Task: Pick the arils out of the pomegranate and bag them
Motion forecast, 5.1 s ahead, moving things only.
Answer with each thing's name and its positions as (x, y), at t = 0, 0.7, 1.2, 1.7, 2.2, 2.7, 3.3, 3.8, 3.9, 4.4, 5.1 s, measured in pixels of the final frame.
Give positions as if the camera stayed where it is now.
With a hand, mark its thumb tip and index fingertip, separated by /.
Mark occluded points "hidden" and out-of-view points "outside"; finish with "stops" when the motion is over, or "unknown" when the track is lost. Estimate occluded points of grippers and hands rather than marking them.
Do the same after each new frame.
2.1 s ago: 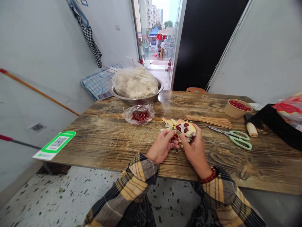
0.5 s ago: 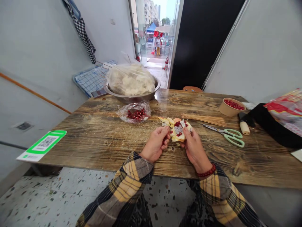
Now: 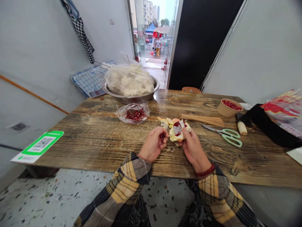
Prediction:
handful of red arils: hidden hidden hidden hidden (164, 134) (165, 136) (164, 136) (138, 117) (133, 113) (138, 114) hidden
left hand: (168, 131)/(166, 133) (174, 133)/(171, 137) (174, 131)/(170, 137) (171, 130)/(169, 131) (172, 135)/(171, 134) (171, 137)/(172, 137) (172, 136)/(170, 137) (140, 113)/(140, 113) (135, 107)/(135, 108) (139, 104)/(138, 107) (169, 136)/(172, 134)
right hand: (182, 128)/(180, 125) (178, 131)/(178, 123) (180, 129)/(178, 124) (179, 130)/(179, 125) (177, 132)/(179, 127) (176, 133)/(178, 127) (176, 133)/(178, 128) (180, 129)/(177, 127) (181, 129)/(178, 127) (180, 130)/(177, 128) (176, 132)/(178, 127)

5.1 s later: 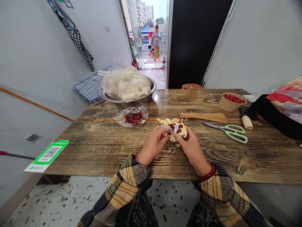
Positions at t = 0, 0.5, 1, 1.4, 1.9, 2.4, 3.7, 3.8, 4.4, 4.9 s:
opened pomegranate piece: (178, 131) (176, 132) (169, 136) (175, 136) (176, 135) (175, 133) (174, 131) (175, 131) (173, 135) (171, 134)
left hand: (168, 137)/(170, 136) (168, 138)/(168, 141) (136, 117)/(135, 109) (167, 127)/(170, 128) (170, 135)/(168, 134) (168, 137)/(171, 134) (165, 136)/(166, 137) (162, 133)/(164, 135) (170, 136)/(174, 131) (171, 139)/(171, 128)
right hand: (174, 134)/(177, 128) (174, 134)/(174, 130) (170, 137)/(171, 129) (178, 131)/(174, 125) (178, 133)/(177, 125) (174, 136)/(177, 125) (179, 131)/(176, 125) stops

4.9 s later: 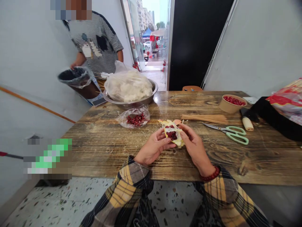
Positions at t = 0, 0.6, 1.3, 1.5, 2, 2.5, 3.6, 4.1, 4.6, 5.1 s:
left hand: (173, 140)/(173, 129) (175, 141)/(170, 127) (177, 142)/(172, 129) (177, 142)/(172, 128) (177, 143)/(173, 129) (178, 143)/(176, 130) (176, 140)/(172, 127) (170, 135)/(169, 130) (172, 140)/(174, 141) (172, 140)/(172, 143)
right hand: (181, 133)/(180, 125) (179, 136)/(177, 135) (184, 135)/(182, 136) (182, 134)/(181, 130) (181, 135)/(180, 134) (181, 135)/(179, 135) (182, 135)/(178, 125) (183, 134)/(180, 125) (177, 139)/(177, 128) (177, 139)/(176, 129)

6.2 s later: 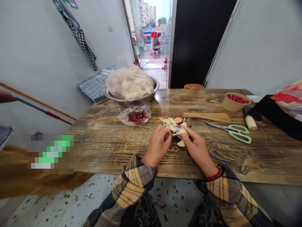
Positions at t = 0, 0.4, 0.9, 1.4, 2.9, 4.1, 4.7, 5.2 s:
left hand: (170, 134)/(171, 138) (168, 131)/(168, 133) (173, 134)/(171, 136) (176, 128)/(173, 132) (179, 129)/(174, 130) (175, 135)/(173, 131) (176, 128)/(174, 131) (177, 128)/(174, 132)
right hand: (181, 134)/(179, 127) (187, 130)/(183, 126) (187, 131)/(184, 125) (188, 128)/(186, 122) (184, 126)/(182, 120) (182, 128)/(181, 121) stops

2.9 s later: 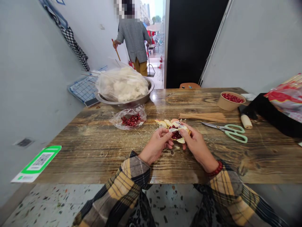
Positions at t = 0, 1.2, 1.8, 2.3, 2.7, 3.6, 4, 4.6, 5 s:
left hand: (175, 133)/(169, 134) (171, 140)/(169, 135) (172, 132)/(170, 135) (172, 132)/(170, 136) (169, 131)/(170, 135) (169, 135)/(169, 135) (175, 135)/(172, 137) (171, 134)/(173, 135) (175, 135)/(173, 138)

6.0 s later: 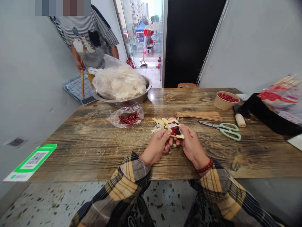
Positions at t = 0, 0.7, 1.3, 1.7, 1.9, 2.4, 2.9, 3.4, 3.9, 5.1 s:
left hand: (174, 131)/(173, 138) (177, 131)/(174, 137) (173, 132)/(168, 140) (167, 127)/(167, 131) (175, 132)/(171, 137) (174, 136)/(172, 136) (175, 134)/(170, 137) (176, 135)/(172, 139) (174, 133)/(170, 138) (175, 138)/(171, 142)
right hand: (181, 125)/(176, 130) (182, 124)/(178, 129) (185, 122)/(180, 127) (183, 124)/(176, 123) (183, 125)/(177, 121) (182, 126)/(176, 121) (179, 128)/(176, 122) (177, 128)/(178, 120) (177, 130)/(176, 123) (178, 127)/(178, 136)

